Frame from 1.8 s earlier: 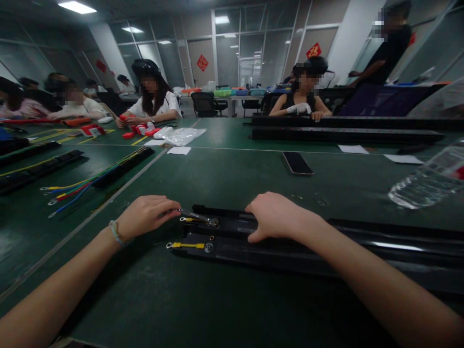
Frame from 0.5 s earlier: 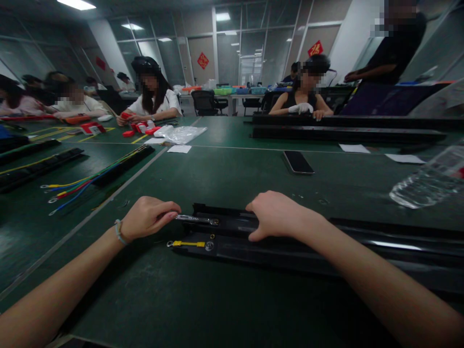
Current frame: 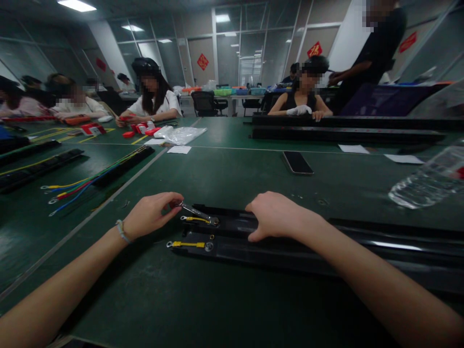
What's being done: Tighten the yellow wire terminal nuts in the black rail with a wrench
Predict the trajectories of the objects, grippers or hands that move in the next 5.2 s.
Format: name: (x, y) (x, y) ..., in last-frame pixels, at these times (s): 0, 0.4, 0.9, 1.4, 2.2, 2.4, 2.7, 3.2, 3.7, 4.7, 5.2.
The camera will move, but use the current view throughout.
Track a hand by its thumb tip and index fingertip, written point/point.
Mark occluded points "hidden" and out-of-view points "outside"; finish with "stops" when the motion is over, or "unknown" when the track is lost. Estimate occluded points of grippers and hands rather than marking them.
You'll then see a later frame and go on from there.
left hand: (180, 209)/(182, 202) (179, 216)/(182, 213) (181, 211)/(180, 209) (180, 198)/(180, 201) (172, 206)/(177, 207) (174, 203)/(178, 203) (177, 201)/(184, 194) (176, 204)/(178, 205) (177, 205)/(177, 200) (177, 205)/(182, 199) (171, 216)/(176, 210)

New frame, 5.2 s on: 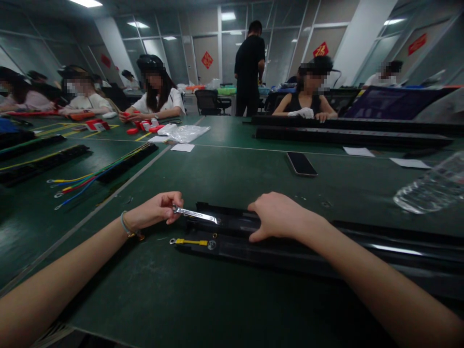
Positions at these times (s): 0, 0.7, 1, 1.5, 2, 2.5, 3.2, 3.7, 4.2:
left hand: (175, 214)/(179, 207) (173, 218)/(177, 210) (174, 215)/(178, 208) (180, 201)/(187, 195) (172, 216)/(176, 210) (180, 202)/(187, 196) (175, 208)/(181, 204) (179, 201)/(187, 195) (172, 214)/(177, 210)

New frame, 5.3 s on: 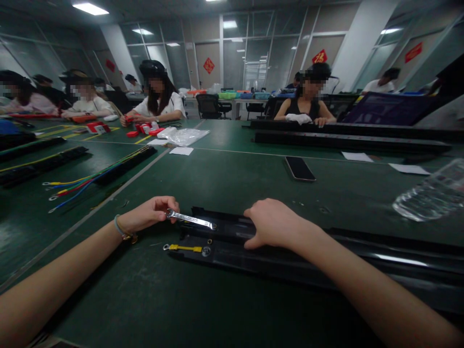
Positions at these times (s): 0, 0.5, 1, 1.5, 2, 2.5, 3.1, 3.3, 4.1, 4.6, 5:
left hand: (167, 217)/(174, 213) (174, 207)/(179, 204) (172, 210)/(177, 206) (172, 213)/(174, 209) (172, 213)/(178, 212) (175, 207)/(181, 206) (165, 222)/(173, 217) (173, 210)/(179, 208) (171, 213)/(176, 211) (171, 213)/(175, 210) (165, 223)/(172, 216)

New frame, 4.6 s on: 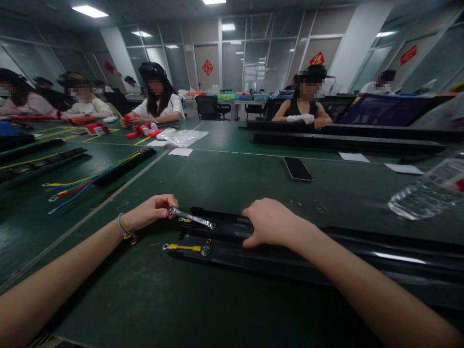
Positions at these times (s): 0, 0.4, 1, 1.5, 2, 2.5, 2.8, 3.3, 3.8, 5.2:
left hand: (170, 213)/(175, 210) (165, 222)/(172, 217) (172, 211)/(176, 209) (170, 214)/(174, 212) (172, 213)/(174, 211) (170, 215)/(173, 211) (176, 205)/(180, 203) (164, 226)/(169, 217) (176, 206)/(180, 203) (170, 216)/(172, 211)

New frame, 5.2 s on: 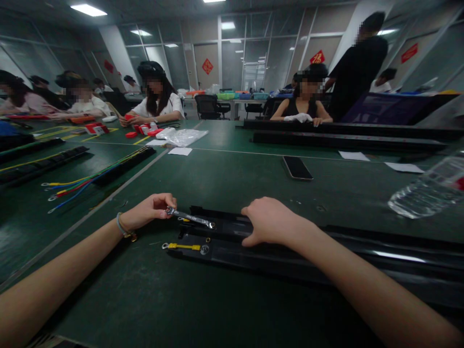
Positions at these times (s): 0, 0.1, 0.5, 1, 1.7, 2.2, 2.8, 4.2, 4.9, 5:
left hand: (169, 215)/(172, 210) (166, 219)/(170, 212) (170, 214)/(172, 209) (171, 211)/(174, 207) (172, 210)/(175, 207) (173, 210)/(176, 208) (173, 212)/(175, 210) (179, 202)/(176, 208) (166, 216)/(171, 210) (165, 221)/(169, 214)

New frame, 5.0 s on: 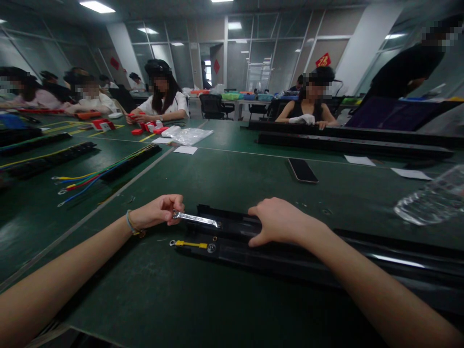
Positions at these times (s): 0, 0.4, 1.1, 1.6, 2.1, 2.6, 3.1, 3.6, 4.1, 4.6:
left hand: (173, 218)/(176, 211) (180, 201)/(185, 198) (172, 219)/(176, 212) (181, 200)/(185, 198) (174, 215)/(177, 210) (179, 204)/(184, 201) (178, 207)/(182, 203) (176, 211)/(180, 206) (181, 203)/(185, 198) (175, 214)/(179, 208)

